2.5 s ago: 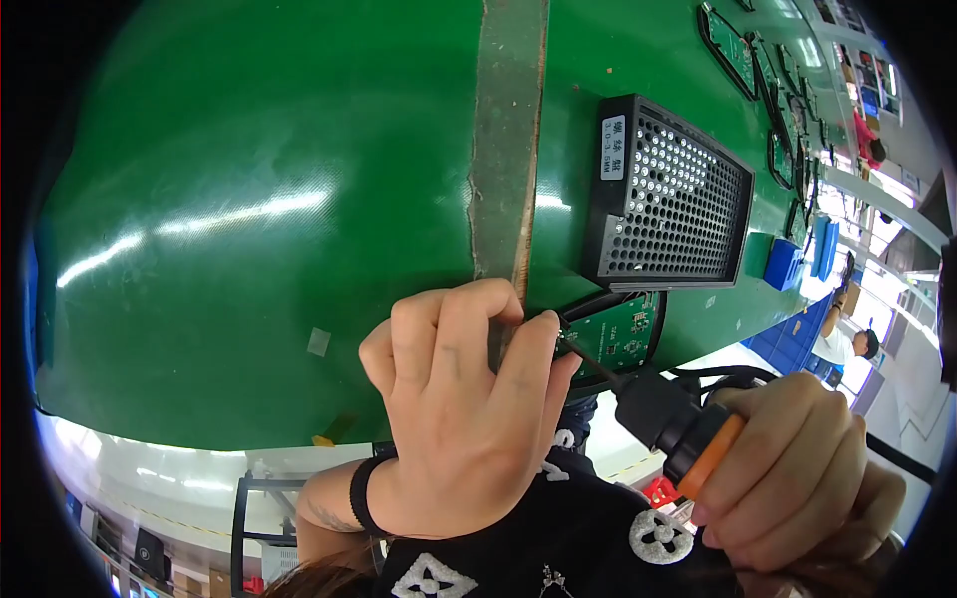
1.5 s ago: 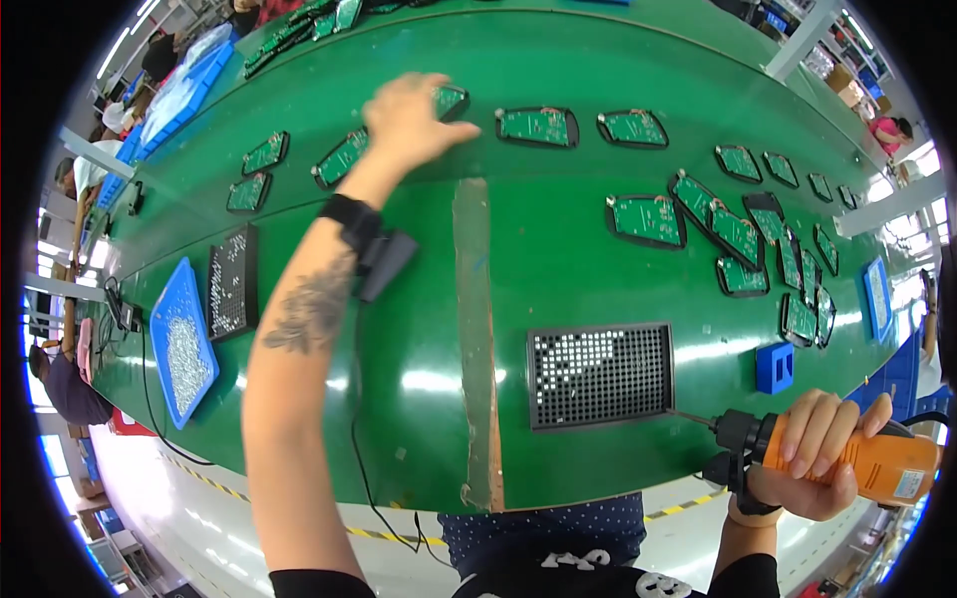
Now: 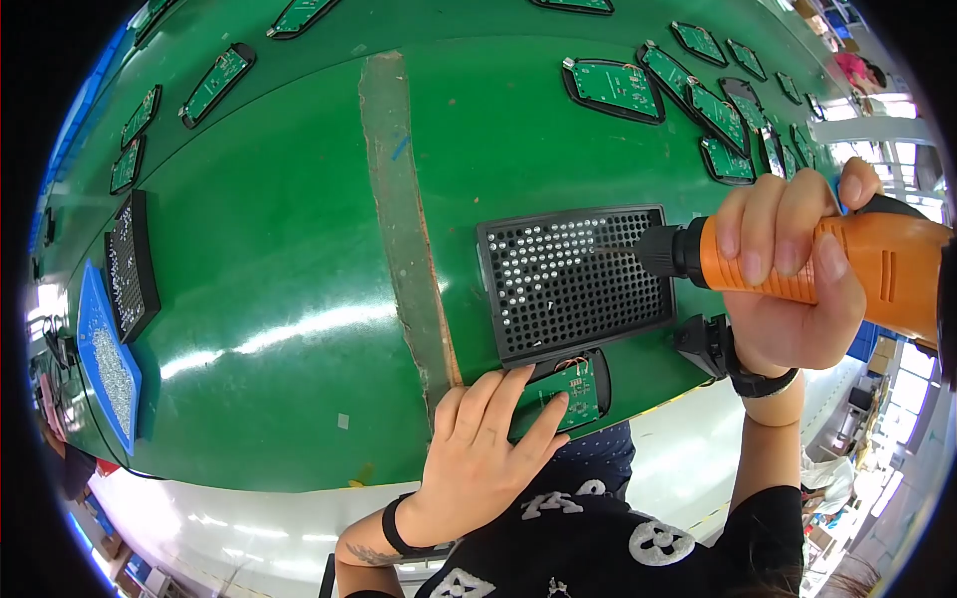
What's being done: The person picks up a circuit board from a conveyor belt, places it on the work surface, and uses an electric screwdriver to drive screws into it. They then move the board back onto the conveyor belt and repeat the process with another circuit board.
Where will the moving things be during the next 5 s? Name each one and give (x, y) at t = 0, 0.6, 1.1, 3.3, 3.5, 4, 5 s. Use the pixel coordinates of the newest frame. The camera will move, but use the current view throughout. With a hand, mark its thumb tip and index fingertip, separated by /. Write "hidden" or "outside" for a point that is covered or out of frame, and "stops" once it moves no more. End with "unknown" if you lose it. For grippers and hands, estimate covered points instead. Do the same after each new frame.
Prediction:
orange electric screwdriver: (815, 262) (711, 512) (705, 501) (726, 308) (728, 309) (744, 455) (632, 486)
left hand: (551, 441)/(558, 401) (545, 431)/(548, 403) (545, 430)/(547, 403) (516, 428)/(498, 393) stops
right hand: (830, 249)/(843, 184) outside/(772, 594) (714, 588)/(775, 580) (793, 416)/(796, 376) (795, 410)/(797, 370) (764, 564)/(824, 518) (658, 589)/(737, 561)

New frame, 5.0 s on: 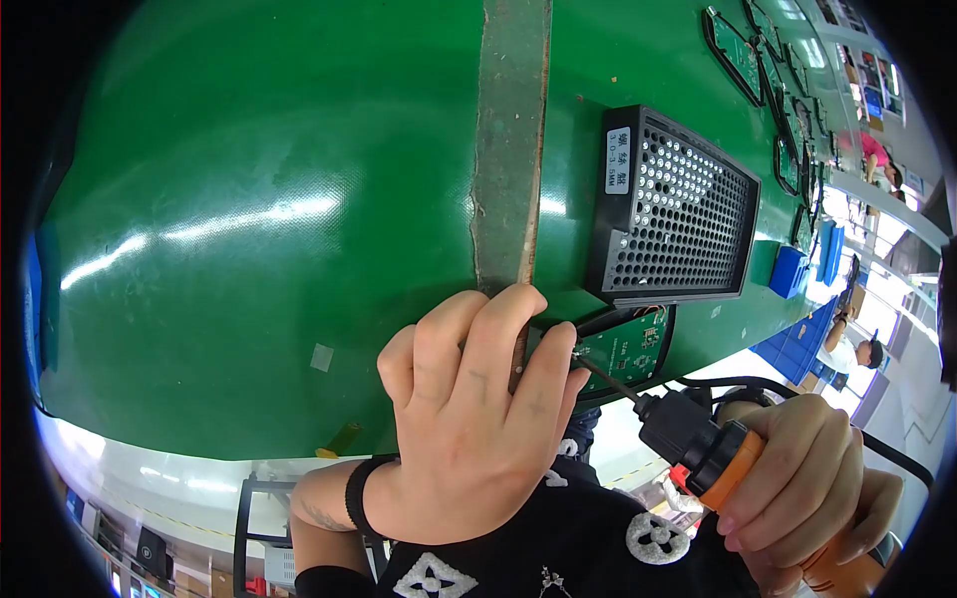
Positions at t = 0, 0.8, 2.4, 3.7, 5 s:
orange electric screwdriver: (748, 478) (745, 479) (742, 489) (859, 546) (898, 427)
left hand: (548, 385)/(554, 339) (554, 384)/(558, 338) (564, 381)/(570, 334) (567, 348)/(575, 310) unknown

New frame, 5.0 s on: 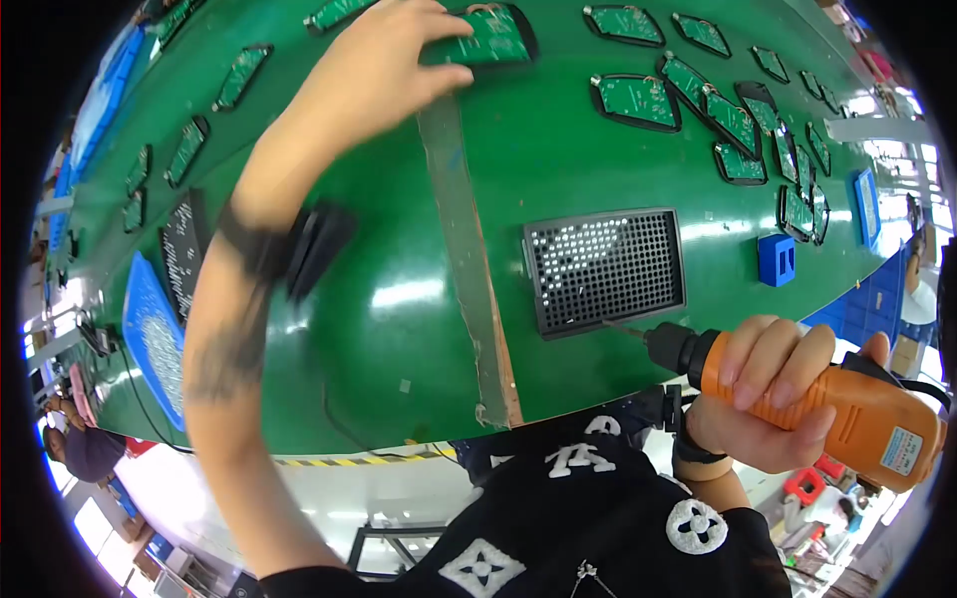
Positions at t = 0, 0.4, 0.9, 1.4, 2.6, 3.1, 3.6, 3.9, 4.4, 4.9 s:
orange electric screwdriver: (800, 393) (732, 349) (716, 330) (730, 384) (694, 496) (690, 483) (680, 484) (696, 497) (702, 374) (695, 359)
green circuit board in black housing: (478, 37) (544, 404) (546, 395) (549, 385) (563, 383) (567, 381) (564, 382) (557, 388) (539, 404) (538, 400)
left hand: (458, 77)/(458, 31) (538, 445)/(554, 410) unknown
right hand: (821, 436)/(890, 323) (754, 358)/(796, 300) (760, 316)/(743, 345) (787, 405)/(790, 379) (684, 550)/(768, 516) (676, 538)/(765, 508) (668, 540)/(744, 512) (676, 522)/(751, 488) (684, 346)/(761, 243) (682, 336)/(749, 232)

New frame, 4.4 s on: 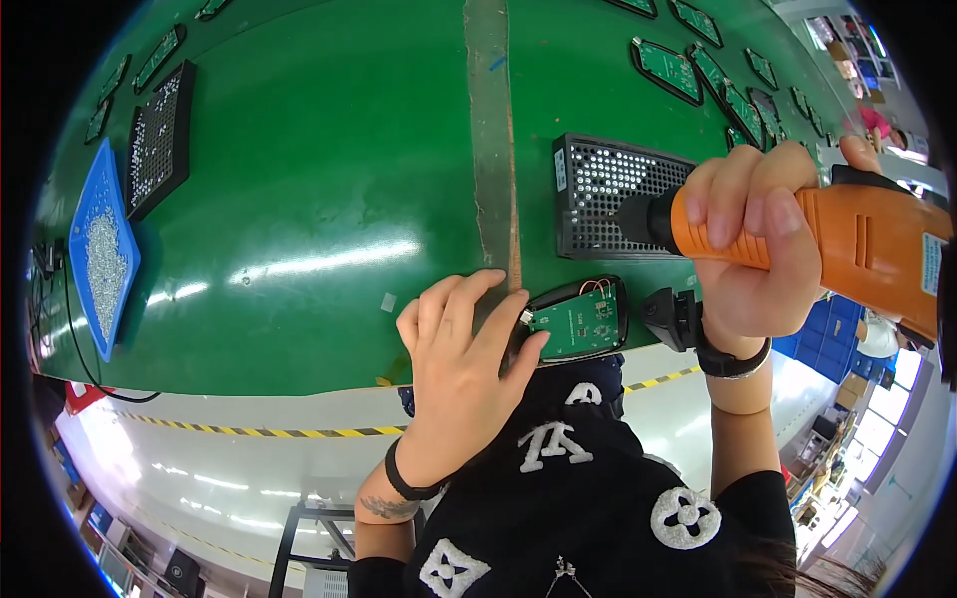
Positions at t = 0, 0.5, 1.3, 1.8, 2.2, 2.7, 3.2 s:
orange electric screwdriver: (808, 239) (797, 227) (698, 401) (679, 400) (760, 439) (838, 367) (839, 364)
green circuit board in black housing: (571, 321) (540, 322) (494, 323) (516, 339) (535, 353) (668, 337) hidden
right hand: (789, 211)/(849, 116) (785, 202)/(839, 108) (697, 456)/(813, 368) (673, 448)/(779, 368) (629, 430)/(754, 367) (826, 351)/(848, 323) (833, 341)/(845, 319)

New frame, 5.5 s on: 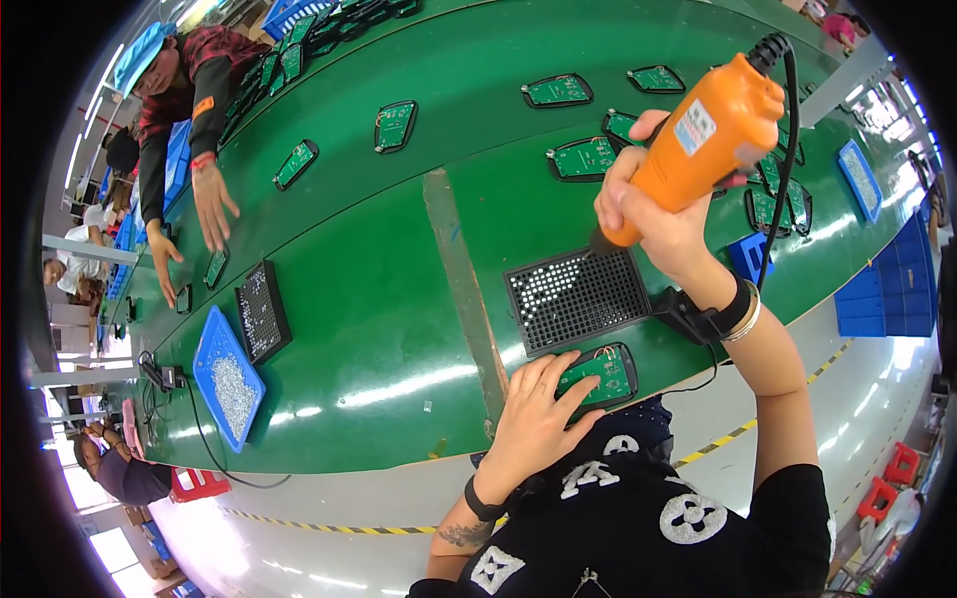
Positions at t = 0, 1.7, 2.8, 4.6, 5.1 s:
orange electric screwdriver: (691, 152) (747, 438) (708, 270) (648, 416) (654, 408)
green circuit board in black housing: hidden (592, 379) (585, 384) (568, 387) (565, 387)
right hand: (613, 183)/(632, 125) (700, 454)/(750, 408) (643, 272)/(668, 200) (608, 430)/(650, 371) (608, 427)/(654, 367)

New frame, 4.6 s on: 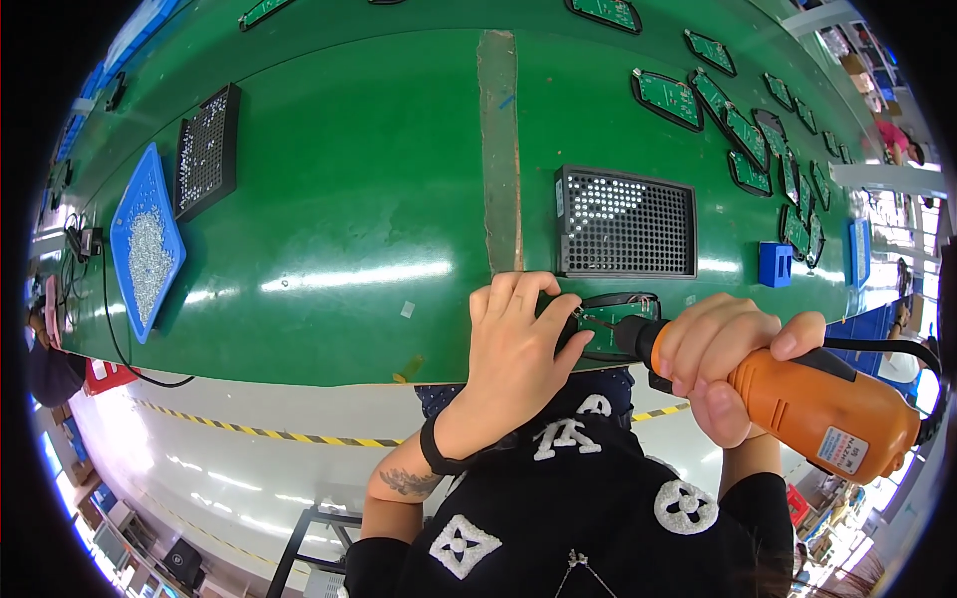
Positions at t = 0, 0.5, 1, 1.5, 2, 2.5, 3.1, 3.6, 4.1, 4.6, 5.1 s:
orange electric screwdriver: (770, 389) (776, 382) (766, 395) (756, 408) (831, 375) (843, 275) (811, 217) (821, 222) (784, 468) (779, 454) hidden
green circuit board in black housing: (607, 326) (607, 325) (606, 325) (606, 324) (618, 342) outside outside stops
green circuit board in black housing: (603, 10) (603, 10) (603, 10) (603, 10) (603, 10) (603, 10) (596, 45) (589, 346) (591, 329) stops

